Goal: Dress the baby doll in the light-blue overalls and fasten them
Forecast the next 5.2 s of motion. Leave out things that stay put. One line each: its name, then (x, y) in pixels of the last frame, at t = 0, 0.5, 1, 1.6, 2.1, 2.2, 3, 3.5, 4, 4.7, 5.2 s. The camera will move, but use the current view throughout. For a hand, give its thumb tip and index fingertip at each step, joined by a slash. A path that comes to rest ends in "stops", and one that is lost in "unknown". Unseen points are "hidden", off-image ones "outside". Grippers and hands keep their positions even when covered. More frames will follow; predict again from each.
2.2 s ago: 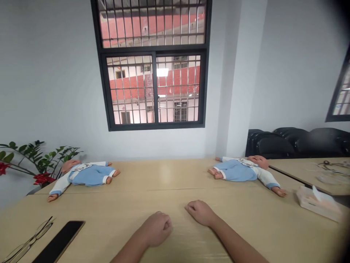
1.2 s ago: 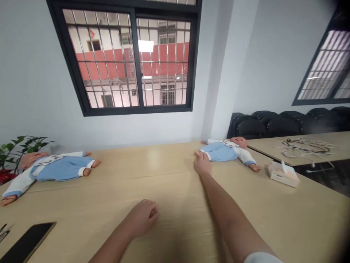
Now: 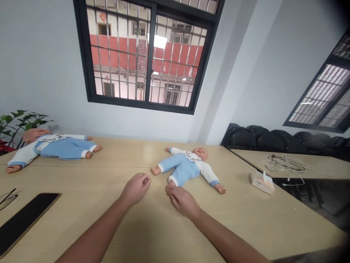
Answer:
baby doll in white top: (189, 163) (170, 189) (176, 186) (181, 184) (190, 181) (191, 183) (182, 181) (181, 184) (182, 182) (178, 184) (164, 177)
light-blue overalls: (183, 167) (171, 201) (178, 204) (180, 199) (185, 197) (187, 198) (178, 197) (174, 200) (175, 196) (173, 197) (166, 192)
left hand: (150, 181)/(149, 184) (159, 195)/(161, 192) (162, 193)/(163, 191) (166, 167)/(167, 169) (160, 174)/(153, 176) (157, 183)/(149, 184) (149, 184)/(147, 184) (153, 185)/(153, 187) (165, 169)/(166, 167) (178, 167)/(177, 170) (166, 164)/(160, 166)

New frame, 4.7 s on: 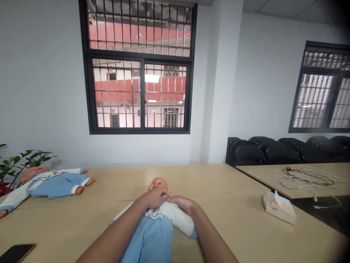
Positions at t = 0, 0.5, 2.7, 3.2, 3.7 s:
baby doll in white top: (155, 218) (146, 210) (136, 208) (141, 207) (141, 207)
light-blue overalls: (152, 237) (145, 231) hidden hidden (239, 259)
left hand: (168, 195)/(169, 199) (157, 193)/(152, 195) (149, 194)/(149, 190) (149, 191)/(149, 187) (146, 194)/(150, 191)
right hand: (167, 200)/(164, 202) (167, 199)/(171, 207) unknown

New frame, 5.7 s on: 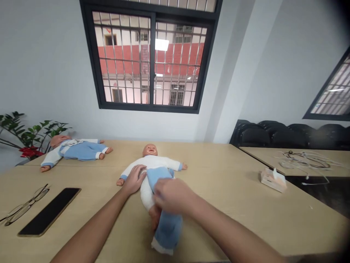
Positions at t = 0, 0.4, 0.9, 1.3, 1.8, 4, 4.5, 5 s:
light-blue overalls: (166, 208) (167, 200) (173, 196) (171, 211) (166, 208) (161, 208) (160, 206) (163, 214)
left hand: (146, 173)/(147, 168) (155, 182)/(155, 172) (150, 189)/(148, 201) (158, 188)/(159, 186) (155, 182)/(152, 183) (142, 169)/(142, 166) (153, 188)/(153, 183) (154, 187)/(152, 180)
right hand: (155, 202)/(159, 202) (169, 178)/(170, 177) (184, 167)/(182, 163) (178, 174)/(173, 168) (177, 173)/(175, 175) (181, 178)/(179, 179) unknown

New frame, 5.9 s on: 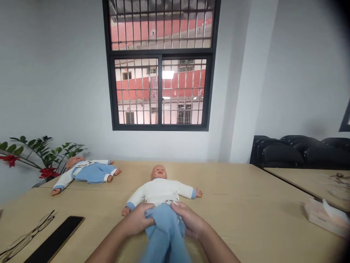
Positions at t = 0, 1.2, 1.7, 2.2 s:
light-blue overalls: (164, 230) (170, 231) (173, 234) (178, 261)
left hand: (157, 222)/(155, 215) (157, 208)/(164, 205) (153, 222)/(161, 215) (160, 262)/outside
right hand: (170, 203)/(161, 207) (163, 210)/(158, 207) (167, 217)/(159, 218) (159, 211)/(157, 217)

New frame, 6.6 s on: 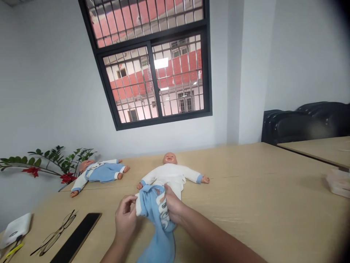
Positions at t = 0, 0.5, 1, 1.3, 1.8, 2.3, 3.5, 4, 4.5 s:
baby doll in white top: hidden (168, 182) (169, 182) (168, 182) (169, 190) stops
light-blue overalls: (157, 219) (156, 228) (156, 224) (166, 209) (173, 202) (174, 215) (180, 219) (175, 213) (176, 211)
left hand: (138, 202)/(135, 200) (147, 207)/(141, 191) (142, 201)/(137, 191) (141, 207)/(137, 200) (149, 259)/(145, 250) (156, 225)/(154, 208) (182, 215)/(178, 195) (177, 210)/(175, 189) (176, 201)/(176, 189)

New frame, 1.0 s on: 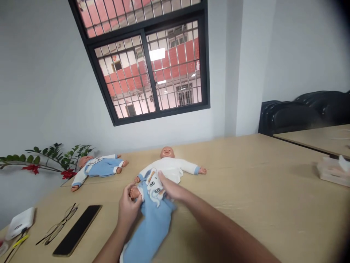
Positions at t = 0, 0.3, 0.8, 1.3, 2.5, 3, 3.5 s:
baby doll in white top: (165, 174) (164, 175) (166, 182) stops
light-blue overalls: (153, 213) (162, 199) (170, 193) (170, 204) (176, 208) (171, 203) (172, 201)
left hand: (140, 192)/(135, 184) (139, 199)/(135, 192) (147, 244)/(142, 237) (153, 214)/(151, 198) (178, 204)/(175, 186) (173, 200)/(172, 180) (172, 191)/(173, 180)
right hand: (154, 176)/(153, 188) (169, 183)/(165, 179) (174, 168)/(174, 167) (174, 176)/(175, 179) (179, 178)/(177, 181) (178, 182)/(175, 180) (176, 187)/(175, 187)

